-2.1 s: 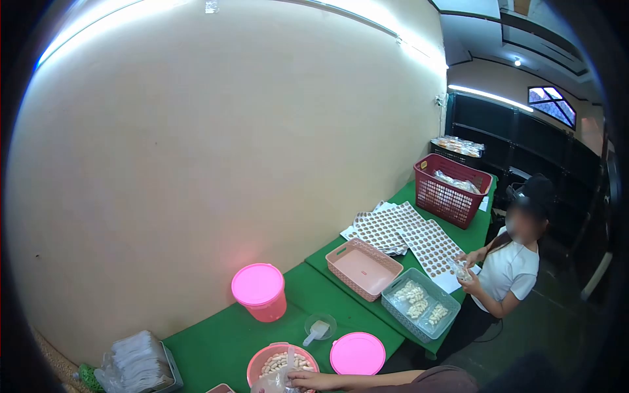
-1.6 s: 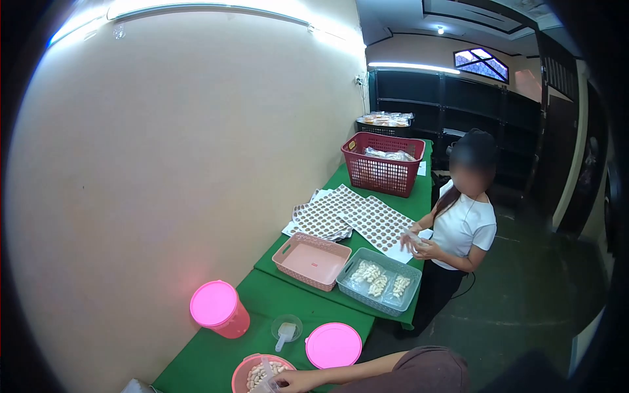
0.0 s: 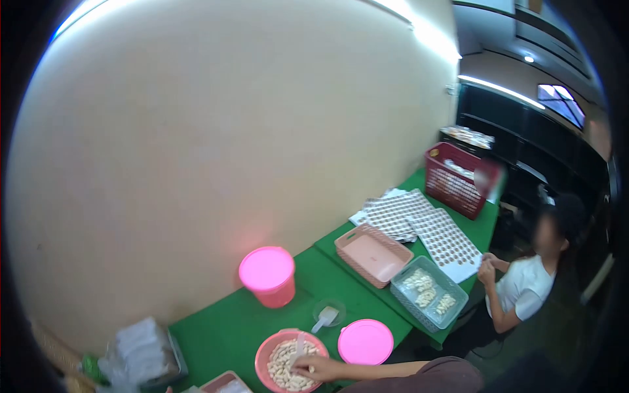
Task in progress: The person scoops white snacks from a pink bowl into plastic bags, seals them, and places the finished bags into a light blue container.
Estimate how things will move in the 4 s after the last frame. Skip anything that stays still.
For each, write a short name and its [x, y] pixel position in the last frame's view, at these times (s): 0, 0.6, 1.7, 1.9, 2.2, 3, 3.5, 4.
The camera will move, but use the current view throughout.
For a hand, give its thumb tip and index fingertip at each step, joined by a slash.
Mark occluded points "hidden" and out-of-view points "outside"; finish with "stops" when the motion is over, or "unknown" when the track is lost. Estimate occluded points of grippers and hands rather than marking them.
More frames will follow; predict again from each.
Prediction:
clear plastic bag: hidden outside [234, 390] [259, 379] [259, 382] [240, 373] [239, 375] [254, 382]
translucent plastic scoop: [298, 358] [287, 364] [283, 370] [277, 365] [274, 365] [277, 362] [282, 364] [264, 360]
left hand: outside outside [247, 388]/[226, 377] [273, 383]/[253, 365] [301, 371]/[282, 354] [251, 370]/[226, 362] [250, 374]/[225, 363] [283, 376]/[261, 358]
right hand: [295, 370]/[289, 366] [303, 360]/[293, 350] [297, 366]/[302, 364] [298, 351]/[301, 349] [293, 351]/[288, 342] [289, 351]/[285, 349] [287, 353]/[286, 354] [291, 332]/[289, 329]

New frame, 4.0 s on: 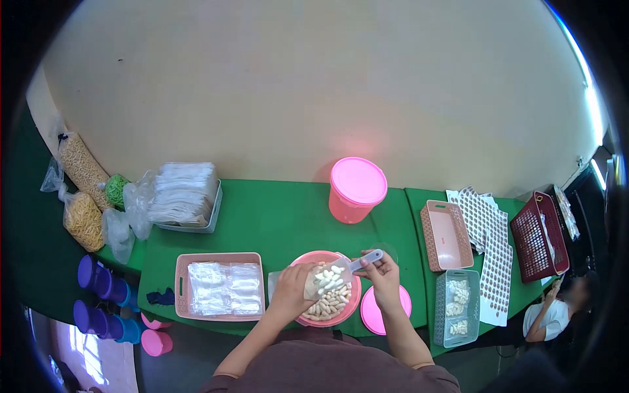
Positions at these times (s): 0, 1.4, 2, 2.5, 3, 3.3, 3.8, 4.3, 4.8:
clear plastic bag: [287, 285] [285, 276] [322, 306] [327, 304] [329, 309] [336, 313] [462, 299] [459, 292] [459, 292]
translucent plastic scoop: [334, 275] [332, 295] [320, 281] stops
clear plastic bag: hidden hidden hidden hidden hidden hidden [242, 285] [243, 288] [320, 297]
left hand: [318, 295]/[314, 266] [261, 264]/[274, 255] [319, 290]/[318, 284] [321, 289]/[319, 282] [322, 295]/[320, 282] [304, 287]/[306, 270] [252, 294]/[229, 278] [232, 284]/[230, 279] [311, 302]/[315, 291]
right hand: [365, 258]/[363, 254] [344, 280]/[347, 270] [337, 295]/[334, 288] [343, 288]/[339, 283] [341, 294]/[337, 292] [365, 297]/[358, 293] [454, 292]/[464, 288] [437, 274]/[444, 267] [360, 293]/[357, 279]

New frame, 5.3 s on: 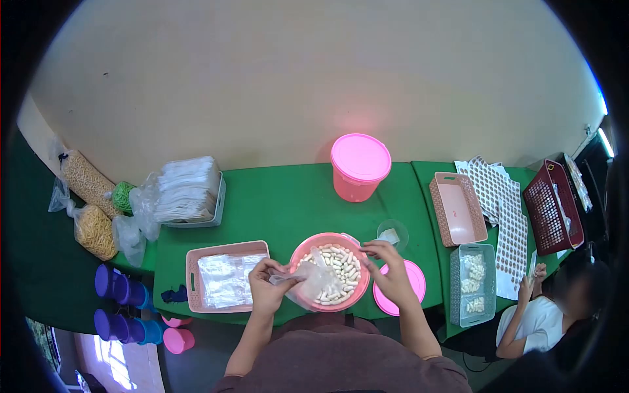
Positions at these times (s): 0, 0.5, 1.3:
clear plastic bag: [309, 280] [316, 286] [336, 294]
left hand: [300, 278]/[287, 271] [323, 288]/[312, 284] [340, 307]/[340, 276]
right hand: [361, 266]/[361, 256] [330, 289]/[327, 263] [340, 300]/[345, 256]

